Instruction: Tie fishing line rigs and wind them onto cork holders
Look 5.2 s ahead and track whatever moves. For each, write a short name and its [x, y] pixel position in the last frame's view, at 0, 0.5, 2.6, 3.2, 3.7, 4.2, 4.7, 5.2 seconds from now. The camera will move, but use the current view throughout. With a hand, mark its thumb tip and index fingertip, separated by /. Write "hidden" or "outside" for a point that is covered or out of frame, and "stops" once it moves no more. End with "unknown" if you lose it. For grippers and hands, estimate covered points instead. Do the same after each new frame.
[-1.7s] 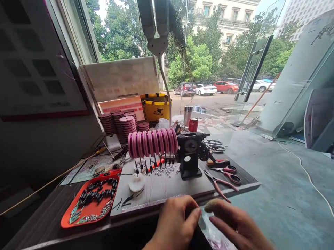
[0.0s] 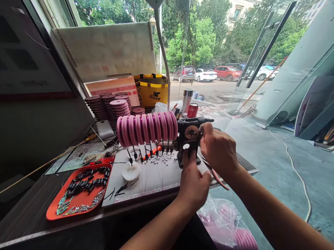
left hand: [208, 172]/[196, 146] [209, 167]/[199, 145] [198, 243]/[208, 220] outside [203, 218]/[199, 220] [200, 220]/[195, 218] [202, 222]/[198, 227] [203, 224]/[198, 230]
right hand: [205, 137]/[201, 133] [201, 138]/[198, 134] [208, 193]/[201, 192] [200, 221]/[199, 233] [202, 228]/[190, 226] unknown

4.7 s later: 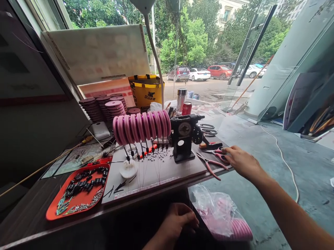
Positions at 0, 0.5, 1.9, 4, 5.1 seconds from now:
pink-handled scissors: [218, 153] [218, 153] [218, 153] hidden [218, 240]
left hand: [198, 212]/[194, 218] [198, 214]/[194, 221] [196, 215]/[192, 220] [200, 221]/[195, 225] [200, 225]/[195, 227]
right hand: [226, 154]/[220, 153] [216, 166]/[214, 161] [230, 160]/[226, 160] unknown

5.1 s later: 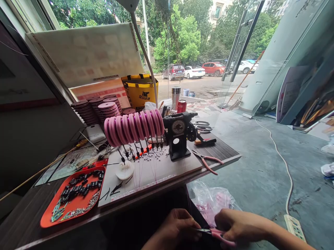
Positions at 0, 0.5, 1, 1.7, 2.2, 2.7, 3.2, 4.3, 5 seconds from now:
pink-handled scissors: [214, 234] [215, 234] [226, 153] [214, 151] stops
left hand: [197, 220]/[192, 223] [197, 220]/[193, 223] [197, 218]/[191, 222] [200, 228]/[197, 229] [201, 233]/[202, 233] [196, 221]/[192, 220] [197, 225]/[193, 226] [199, 224]/[194, 226] [205, 215]/[201, 217]
right hand: [226, 246]/[230, 233] [229, 244]/[230, 232] [236, 156]/[231, 152] [189, 211]/[191, 219] [190, 212]/[193, 218] [188, 210]/[194, 218] [188, 211]/[192, 218] [187, 210]/[191, 217] [204, 221]/[206, 226]

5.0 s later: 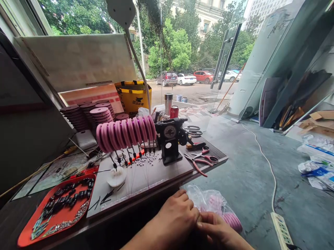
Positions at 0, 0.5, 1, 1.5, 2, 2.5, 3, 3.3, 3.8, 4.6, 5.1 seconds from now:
thin fishing line: hidden [198, 202] [197, 199] [194, 196] [195, 197] [194, 197] [196, 201] [197, 189] [193, 182] [190, 181] [188, 181]
left hand: [197, 218]/[193, 220] [188, 200]/[189, 208] [195, 200]/[196, 209] [194, 196]/[193, 209] [196, 197]/[194, 208] [195, 197]/[193, 208] [196, 202]/[195, 213] [192, 192]/[191, 201] [191, 182]/[193, 189] [187, 181]/[189, 189] [187, 179]/[188, 189]
right hand: [195, 224]/[198, 229] [206, 202]/[208, 209] [204, 203]/[198, 201] [197, 197]/[192, 197] [197, 196]/[193, 200] [196, 197]/[192, 201] [199, 202]/[199, 206] [205, 188]/[208, 196] [196, 183]/[200, 191] [192, 181]/[195, 187] [189, 184]/[190, 188]

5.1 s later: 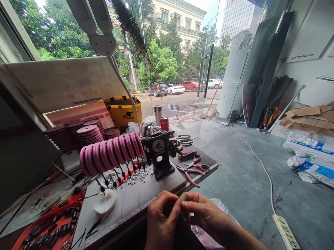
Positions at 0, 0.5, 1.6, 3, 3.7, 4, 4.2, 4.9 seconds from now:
left hand: [180, 198]/[182, 209] [180, 195]/[180, 203] [183, 206]/[184, 209] [178, 199]/[177, 207] [179, 198]/[176, 207] [179, 202]/[178, 207] [177, 209]/[180, 212] [182, 204]/[180, 208]
right hand: [181, 203]/[184, 208] [181, 203]/[180, 208] [183, 209]/[187, 211] [178, 204]/[177, 211] [182, 204]/[180, 210] [181, 200]/[180, 210] [181, 201]/[184, 211] [178, 205]/[182, 214]

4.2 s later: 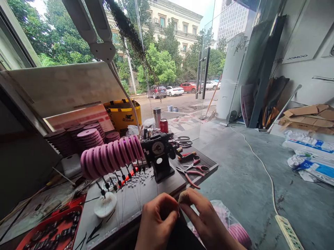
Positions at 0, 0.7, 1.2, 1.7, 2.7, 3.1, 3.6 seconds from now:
thin fishing line: [178, 208] [179, 204] [179, 206] [179, 205] [173, 203] [175, 204] [176, 206]
left hand: [177, 211]/[180, 214] [182, 206]/[180, 209] [180, 210]/[179, 215] [179, 209]/[179, 215] [176, 201]/[172, 207] [178, 204]/[176, 211] [177, 210]/[175, 216]
right hand: [181, 202]/[184, 213] [178, 206]/[182, 215] [178, 208]/[182, 215] [177, 208]/[181, 215] [171, 206]/[172, 215] [175, 203]/[176, 209] [174, 204]/[183, 212]

